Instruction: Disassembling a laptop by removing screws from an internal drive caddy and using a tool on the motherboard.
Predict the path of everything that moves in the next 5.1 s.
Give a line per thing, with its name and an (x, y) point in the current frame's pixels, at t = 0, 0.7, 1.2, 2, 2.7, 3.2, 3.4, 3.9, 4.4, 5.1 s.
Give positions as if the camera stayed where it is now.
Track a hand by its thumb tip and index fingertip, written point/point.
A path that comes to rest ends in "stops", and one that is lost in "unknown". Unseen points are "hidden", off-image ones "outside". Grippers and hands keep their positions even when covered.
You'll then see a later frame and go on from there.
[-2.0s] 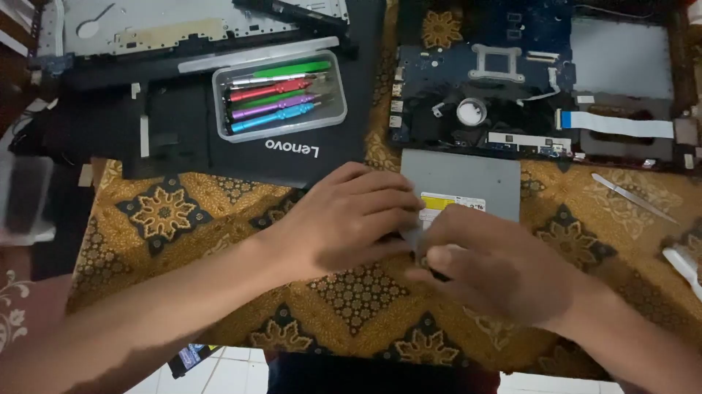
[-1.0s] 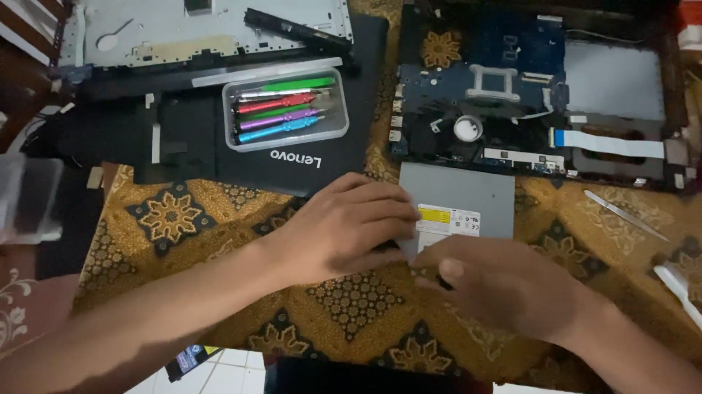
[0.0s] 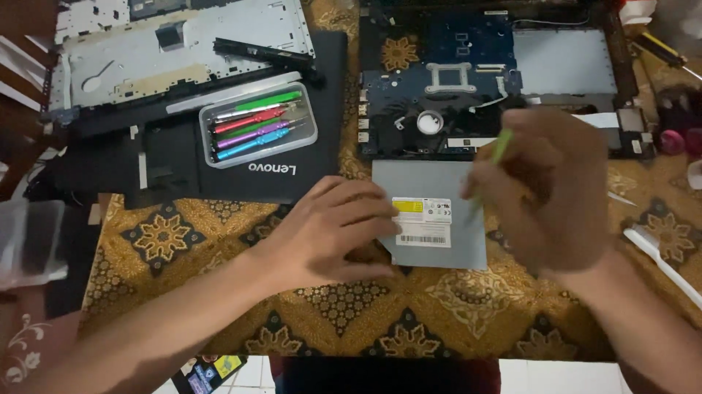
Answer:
gray optical disc drive: (428, 213) (426, 211) (423, 212) (427, 212) (422, 211) (405, 216) (395, 215) stops
lime green precision screwdriver: (494, 159) (509, 221) (512, 246) (561, 260) (610, 248) (511, 216) (445, 180) (421, 180) (416, 177) (402, 188)
left hand: (397, 277)/(397, 232) (394, 264)/(394, 264) (390, 258)/(397, 234) (390, 246)/(394, 226) (388, 240)/(390, 222) (389, 245)/(390, 227) (387, 243)/(389, 229) (388, 243)/(391, 228) (387, 244)/(389, 229) (388, 249)/(389, 233)
right hand: (482, 159)/(500, 120) (505, 245)/(478, 227) (465, 252)/(485, 223) (487, 271)/(503, 237) (496, 251)/(507, 224) (459, 233)/(457, 250) (421, 209)/(409, 198) (413, 216)/(440, 115) (413, 216)/(430, 117) (406, 230)/(407, 127)

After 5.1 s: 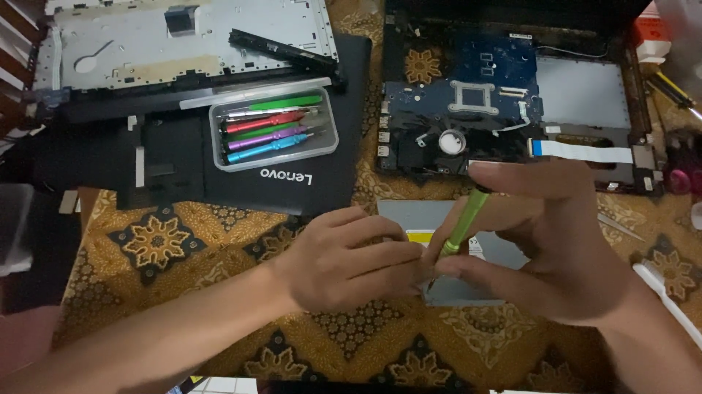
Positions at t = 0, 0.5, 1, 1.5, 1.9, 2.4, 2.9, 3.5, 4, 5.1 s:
gray optical disc drive: (428, 241) (456, 255) (463, 228) (455, 244) (448, 256) (441, 251) (427, 267) (437, 270) (445, 241) (445, 243)
lime green precision screwdriver: (463, 224) (594, 164) (552, 168) (547, 206) (539, 219) (578, 134) (528, 149) (561, 147) (538, 111) (528, 120)
left hand: (424, 280)/(425, 263) (428, 290)/(430, 278) (394, 243)/(407, 219) (399, 258)/(410, 231) (414, 283)/(433, 251) (398, 240)/(418, 220) (402, 226)/(403, 211) (431, 268)/(402, 234) (426, 221)/(415, 222) (421, 235)/(414, 225)
right hand: (455, 267)/(486, 161) (541, 208)/(642, 89) (546, 208)/(512, 189) (496, 255)/(489, 229) (508, 260)/(486, 246) (548, 170)/(528, 161) (515, 185)/(492, 171) (554, 160)/(525, 137) (502, 120)/(516, 98) (492, 130)/(509, 113)

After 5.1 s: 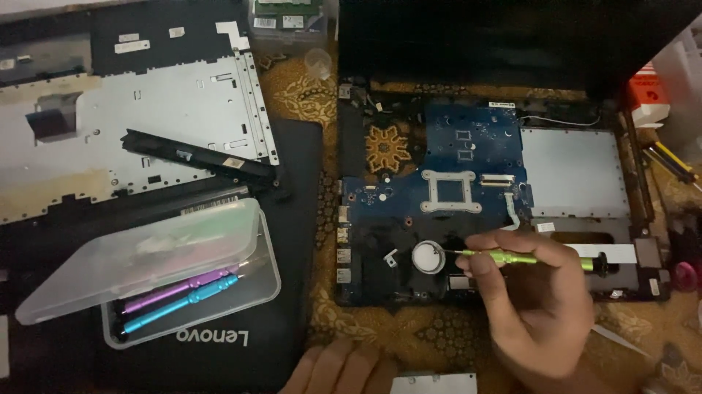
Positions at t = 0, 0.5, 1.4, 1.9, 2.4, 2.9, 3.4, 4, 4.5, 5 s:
gray optical disc drive: (431, 385) outside outside stops
lime green precision screwdriver: (529, 258) (550, 280) (541, 373) (525, 366) (524, 390) outside outside outside outside outside
left hand: (401, 378)/(392, 361) (405, 381)/(392, 366) outside/(442, 367) outside outside outside outside outside outside outside
right hand: (483, 264)/(503, 243) (523, 280)/(585, 258) outside/(559, 298) (496, 391)/(553, 299) outside/(557, 331) outside outside outside outside outside

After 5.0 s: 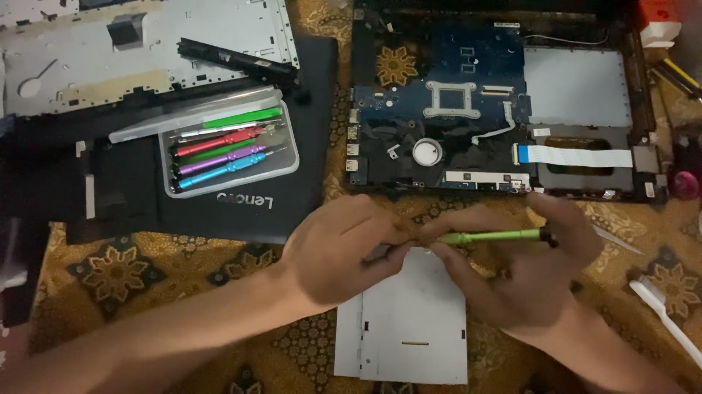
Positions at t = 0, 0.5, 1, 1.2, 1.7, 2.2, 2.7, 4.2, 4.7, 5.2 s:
lime green precision screwdriver: (487, 236) (490, 213) (479, 200) (477, 189) (473, 180) (467, 175) (474, 169) (635, 147) (573, 170) (606, 259)
left hand: (410, 244)/(402, 242) (414, 238)/(416, 231) (413, 234)/(412, 233) (413, 233)/(415, 228) (411, 228)/(406, 214) (408, 233)/(405, 206) (413, 235)/(406, 193) (413, 205)/(396, 174) (419, 338)/(388, 244) outside/(398, 240)
right hand: (438, 237)/(458, 228) (466, 223)/(504, 183) (452, 229)/(532, 162) (460, 220)/(533, 144) (454, 214)/(521, 143) (449, 218)/(513, 144) (454, 211)/(516, 137) (540, 181)/(628, 103) (513, 184)/(572, 111) (562, 238)/(618, 220)

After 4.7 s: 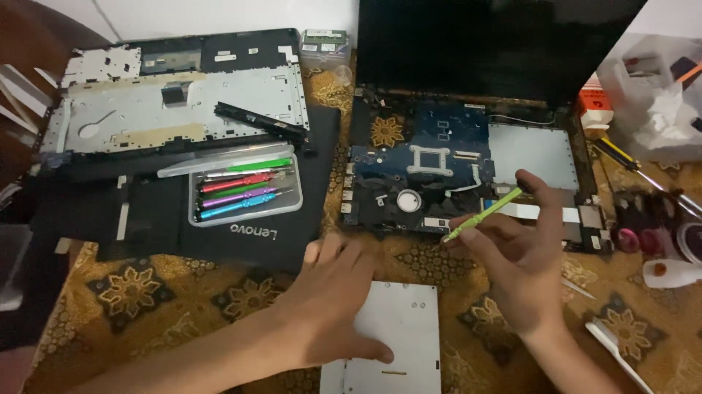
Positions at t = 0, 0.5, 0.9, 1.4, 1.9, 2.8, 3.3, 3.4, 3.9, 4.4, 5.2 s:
gray optical disc drive: (386, 339) (388, 347) (384, 361) (389, 343) (409, 359) (381, 355) (389, 350) (391, 346) (391, 351) (380, 338) (388, 329)
lime green precision screwdriver: (483, 214) (527, 282) (533, 304) (553, 340) (541, 337) (500, 324) (469, 314) stops
small metal bracket: (381, 199) (381, 199) (381, 199) (381, 199) (381, 199) (384, 198) (395, 200) (417, 223) (428, 346) (417, 335) (412, 353)
left hand: (395, 363)/(373, 279) outside/(382, 276) (382, 389)/(380, 297) (359, 328)/(370, 309) (370, 365)/(387, 361) (352, 364)/(367, 338) (363, 340)/(367, 328) (368, 347)/(369, 326) (374, 345)/(379, 333) (376, 339)/(379, 327) (370, 346)/(379, 332)
right hand: (470, 230)/(513, 177) (515, 279)/(559, 265) (520, 304)/(537, 286) (538, 333)/(544, 333) (526, 339)/(536, 336) (385, 209)/(379, 189) (401, 207)/(389, 198) (420, 233)/(416, 219) (432, 368)/(421, 349) (417, 342)/(403, 334) (415, 379)/(405, 346)

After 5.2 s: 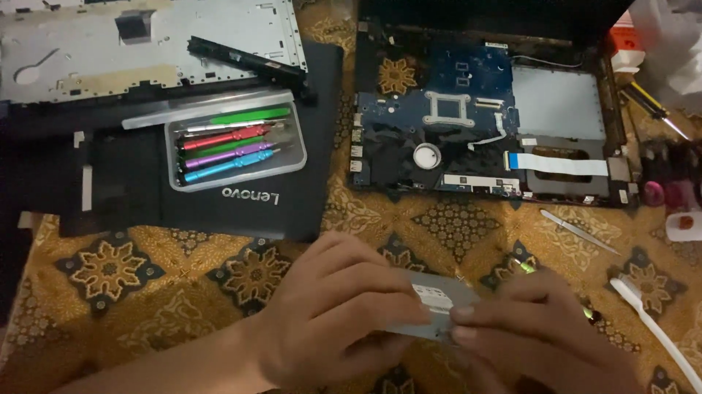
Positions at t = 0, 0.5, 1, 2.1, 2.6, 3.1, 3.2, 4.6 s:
gray optical disc drive: (434, 306) (431, 300) (436, 298) (451, 310) (440, 308) (440, 309) (441, 310) (434, 303)
small metal bracket: (448, 326) (450, 327) (451, 318) (527, 306) (516, 327) (491, 348) (482, 349) (454, 333)
left hand: (417, 329)/(428, 312) (412, 365)/(441, 320) (427, 332)/(440, 312) (427, 323)/(434, 296) (421, 318)/(428, 292) (422, 316)/(427, 293) (424, 319)/(427, 295) (423, 361)/(431, 341)
right hand: (456, 356)/(448, 322) (451, 341)/(445, 315) (438, 338)/(448, 318) (515, 314)/(513, 319) (473, 318)/(498, 326) (465, 331)/(478, 343) (460, 326)/(478, 339) (447, 338)/(461, 322)

